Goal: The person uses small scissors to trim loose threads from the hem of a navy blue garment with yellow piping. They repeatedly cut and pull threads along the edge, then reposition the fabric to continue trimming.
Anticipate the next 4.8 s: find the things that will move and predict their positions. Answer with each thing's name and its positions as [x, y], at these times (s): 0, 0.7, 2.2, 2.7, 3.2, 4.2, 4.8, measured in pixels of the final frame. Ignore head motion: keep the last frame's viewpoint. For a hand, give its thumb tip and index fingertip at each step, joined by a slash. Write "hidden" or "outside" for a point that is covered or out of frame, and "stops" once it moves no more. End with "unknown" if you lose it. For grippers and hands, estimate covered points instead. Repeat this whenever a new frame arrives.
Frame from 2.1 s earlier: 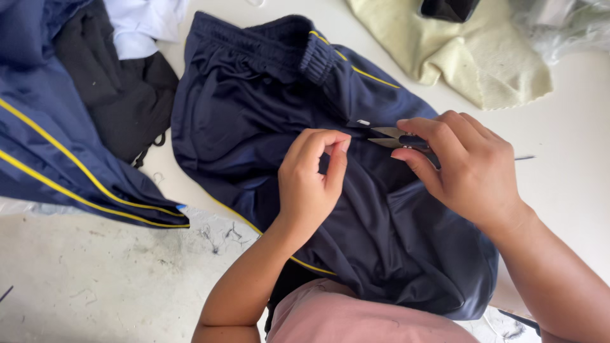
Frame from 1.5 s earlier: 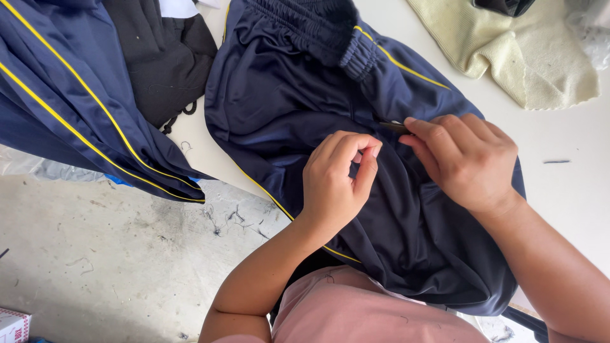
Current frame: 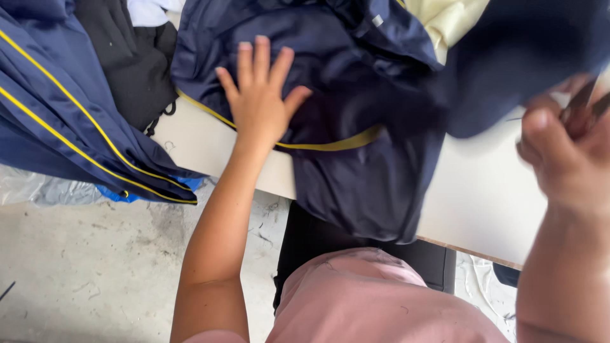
navy pants with yellow piping: [334, 105] [332, 91] [306, 102] [303, 86] stops
small thread scissors: [581, 103] [459, 142] [471, 30] [489, 51] stops
left hand: [307, 90]/[287, 48] [377, 40]/outside [412, 50]/[422, 32] outside outside outside outside
right hand: [523, 126]/[528, 109] [432, 152]/[428, 144] [456, 42]/[474, 48] outside outside outside outside

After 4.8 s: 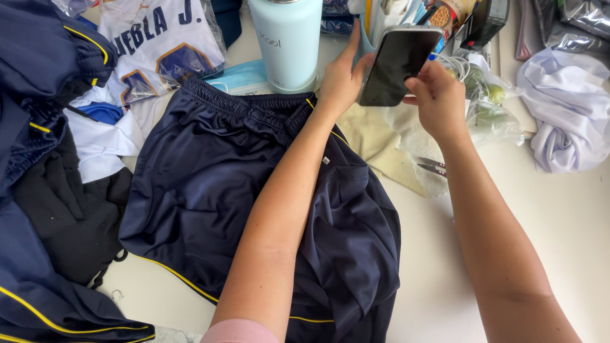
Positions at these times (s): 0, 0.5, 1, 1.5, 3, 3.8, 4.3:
navy pants with yellow piping: [262, 210] [262, 210] [262, 210] [262, 210] [278, 276] [283, 268] [284, 268]
small thread scissors: [437, 168] [437, 168] [437, 168] [435, 167] outside outside outside
light blue ribbed pen holder: [374, 36] [369, 40] [352, 60] hidden hidden hidden hidden
black smartphone: [398, 67] [394, 64] [377, 79] [377, 79] hidden hidden hidden
left hand: [374, 60]/[355, 25] [356, 48]/[355, 27] [354, 72]/[347, 64] [313, 196]/[303, 191] outside outside outside
right hand: [411, 80]/[413, 74] [405, 80]/[408, 70] [422, 149]/[426, 136] [428, 171]/[431, 157] outside outside outside

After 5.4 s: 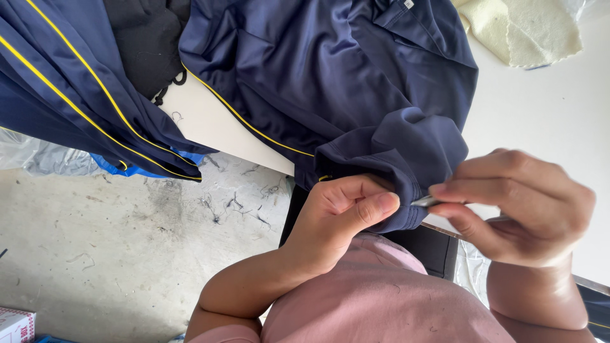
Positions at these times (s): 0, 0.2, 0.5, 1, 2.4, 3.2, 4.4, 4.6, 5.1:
navy pants with yellow piping: [345, 95] [343, 94] [342, 94] [343, 94] [342, 94] [343, 95] [340, 85] [336, 85] [324, 70]
small thread scissors: [438, 199] [459, 202] [438, 203] [439, 203] [442, 197] [438, 208] [422, 187] [430, 178] [469, 192]
left hand: [389, 201]/[402, 211] [386, 199]/[398, 206] [386, 199]/[401, 201] [386, 199]/[402, 201] [389, 204]/[403, 207] [387, 204]/[399, 206] [343, 175]/[344, 141] [355, 211]/[368, 190] outside
right hand: [426, 200]/[444, 181] [437, 206]/[457, 177] [421, 200]/[442, 184] [420, 202]/[439, 185] [427, 194]/[448, 179] [418, 212]/[439, 189] [406, 186]/[418, 180] [412, 179]/[422, 173] [440, 176]/[456, 159]

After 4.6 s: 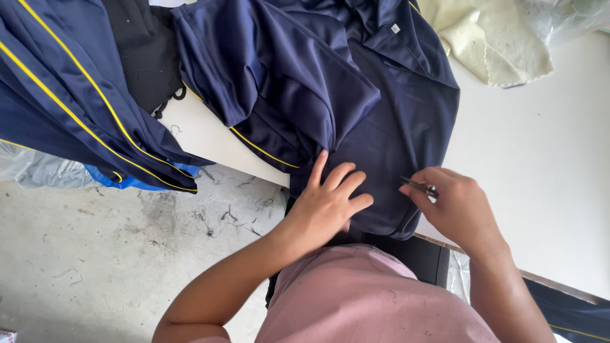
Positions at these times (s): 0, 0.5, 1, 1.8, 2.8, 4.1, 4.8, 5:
navy pants with yellow piping: [334, 100] [322, 86] [307, 77] [330, 86] [323, 77] [319, 84] stops
small thread scissors: [422, 189] [459, 202] [357, 198] [473, 211] [414, 166] [441, 169] [439, 174] [462, 173]
left hand: [351, 220]/[364, 199] [275, 4]/[269, 17] [275, 8]/outside [358, 149]/[348, 143] [408, 235]/[409, 226] [382, 191]/[390, 183] [384, 196]/[396, 190] [384, 196]/[393, 194]
right hand: [405, 189]/[415, 184] [431, 187]/[447, 171] [354, 194]/[351, 183] [430, 213]/[441, 194] [389, 160]/[399, 164] [424, 180]/[437, 155] [421, 175]/[439, 162] [435, 175]/[454, 162]

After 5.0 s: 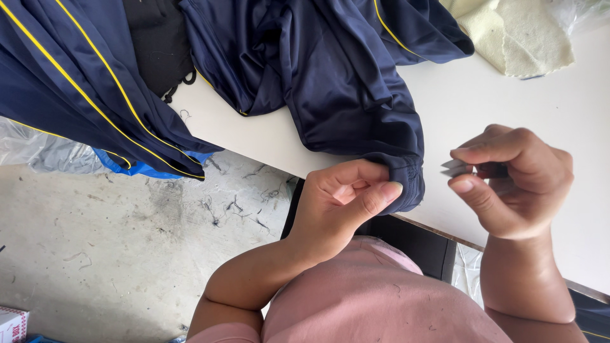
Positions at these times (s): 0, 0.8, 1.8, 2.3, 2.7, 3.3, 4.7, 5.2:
small thread scissors: [474, 169] [458, 189] [454, 190] [471, 200] [450, 196] [455, 198] [452, 207] [460, 197]
left hand: [392, 191]/[401, 189] [398, 198]/[406, 192] [399, 200]/[407, 196] [399, 205]/[407, 203] [400, 209]/[409, 204] [401, 209]/[410, 202] [403, 214]/[408, 217] [402, 215]/[409, 195]
right hand: [445, 170]/[465, 157] [435, 186]/[457, 173] [433, 188]/[454, 179] [440, 195]/[466, 184] [427, 194]/[452, 178] [429, 193]/[458, 185] [430, 209]/[457, 193] [435, 197]/[463, 178]

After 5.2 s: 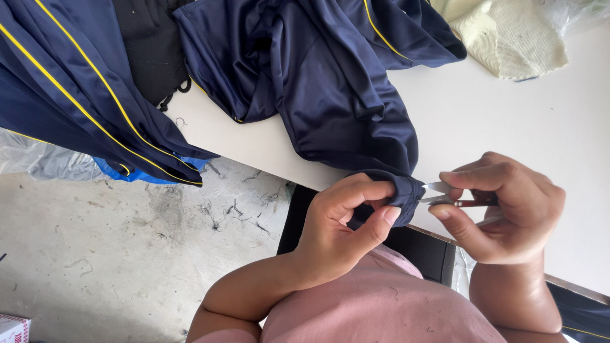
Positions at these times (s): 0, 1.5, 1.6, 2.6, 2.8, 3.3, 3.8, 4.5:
small thread scissors: [456, 196] [462, 205] [468, 201] [469, 206] [462, 205] [453, 206] [473, 199] [569, 166]
left hand: [397, 216]/[404, 196] [398, 244]/[415, 204] [398, 244]/[415, 205] [399, 244]/[416, 207] [400, 244]/[415, 206] [399, 250]/[416, 207] [400, 243]/[419, 205] [407, 222]/[414, 191]
right hand: [430, 197]/[458, 177] [436, 208]/[470, 187] [439, 206]/[474, 184] [443, 208]/[476, 186] [438, 209]/[466, 187] [429, 215]/[456, 193] [445, 203]/[468, 183] [513, 146]/[521, 151]

